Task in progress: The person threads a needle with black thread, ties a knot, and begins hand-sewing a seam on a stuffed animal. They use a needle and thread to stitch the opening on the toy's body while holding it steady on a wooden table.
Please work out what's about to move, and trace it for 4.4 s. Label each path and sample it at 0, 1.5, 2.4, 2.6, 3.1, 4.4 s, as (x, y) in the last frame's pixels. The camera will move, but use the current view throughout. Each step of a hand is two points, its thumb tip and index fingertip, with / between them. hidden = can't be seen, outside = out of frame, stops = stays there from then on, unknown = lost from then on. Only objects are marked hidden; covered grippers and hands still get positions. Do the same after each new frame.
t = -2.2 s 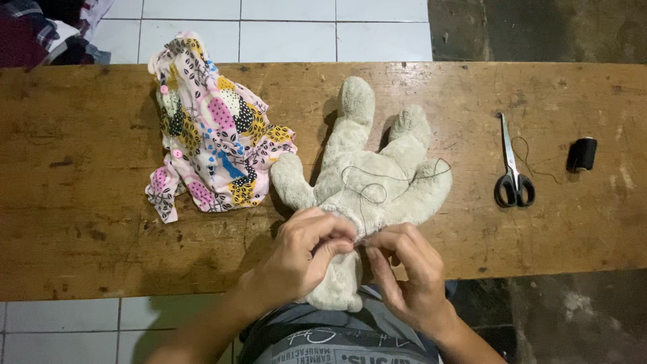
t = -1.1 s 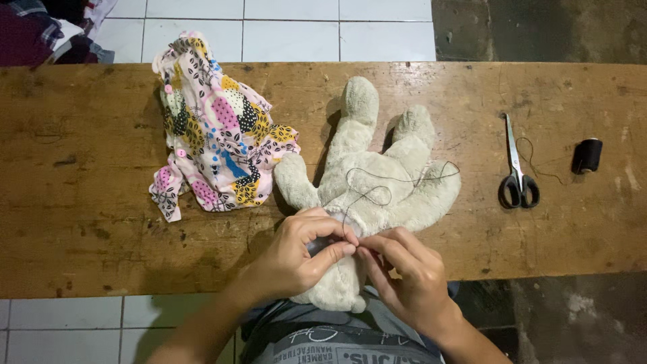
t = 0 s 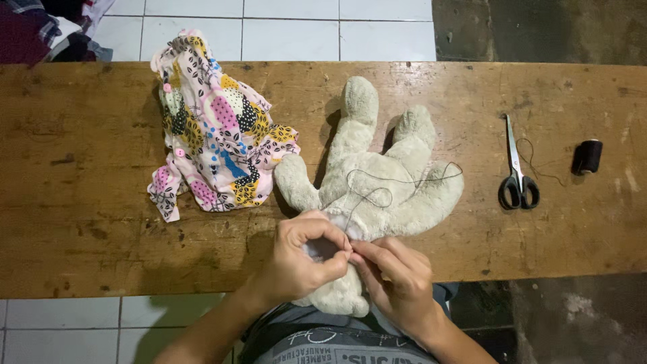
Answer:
needle with black thread: (351, 248) (363, 242) (346, 237) (356, 239) stops
left hand: (344, 257)/(344, 252) (349, 261)/(356, 247) (343, 252)/(346, 243) (352, 259)/(350, 246) (352, 259)/(350, 247) (347, 258)/(348, 233)
right hand: (349, 256)/(354, 244) (365, 244)/(358, 242) (373, 257)/(378, 253) (359, 269)/(365, 259) (358, 264)/(363, 253) (356, 251)/(361, 245)

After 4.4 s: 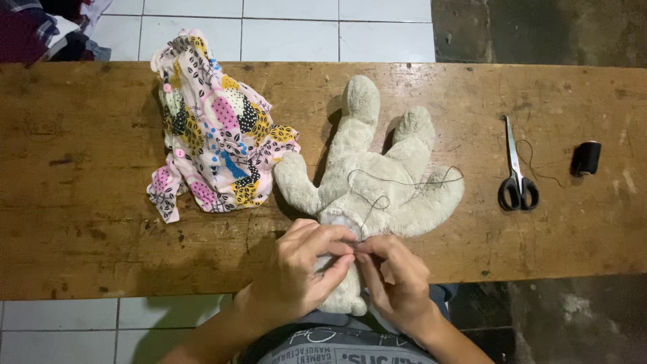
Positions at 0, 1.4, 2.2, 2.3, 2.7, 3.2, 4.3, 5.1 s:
needle with black thread: (358, 245) (359, 250) (360, 250) (360, 250) (361, 248) (361, 250) (397, 260) (641, 111)
left hand: (349, 259)/(350, 235) (352, 266)/(350, 257) (348, 259)/(343, 250) (349, 258)/(346, 245) (346, 265)/(351, 254) (356, 265)/(353, 252) (335, 253)/(329, 249) (349, 260)/(341, 246)
right hand: (358, 253)/(363, 247) (366, 257)/(367, 254) (369, 258)/(372, 252) (368, 257)/(371, 251) (368, 257)/(368, 251) (368, 259)/(367, 255) (404, 268)/(410, 260) (641, 122)/outside

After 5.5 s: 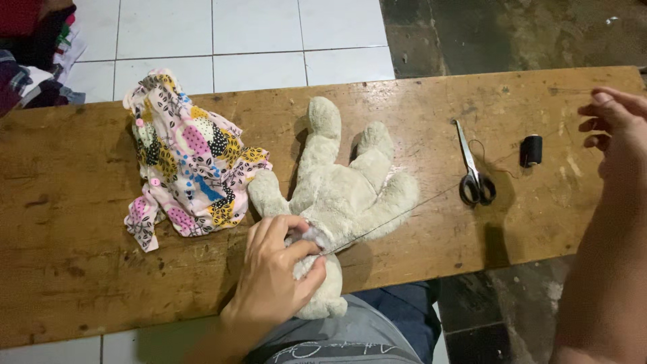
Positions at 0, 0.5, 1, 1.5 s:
needle with black thread: (596, 96) (602, 123) (388, 225) (364, 240)
left hand: (322, 264)/(315, 251) (311, 271)/(303, 255) (310, 291)/(297, 274) (324, 284)/(321, 276)
right hand: (600, 99)/(601, 92) (588, 121)/(580, 114) (391, 233)/(385, 224) (365, 247)/(370, 233)

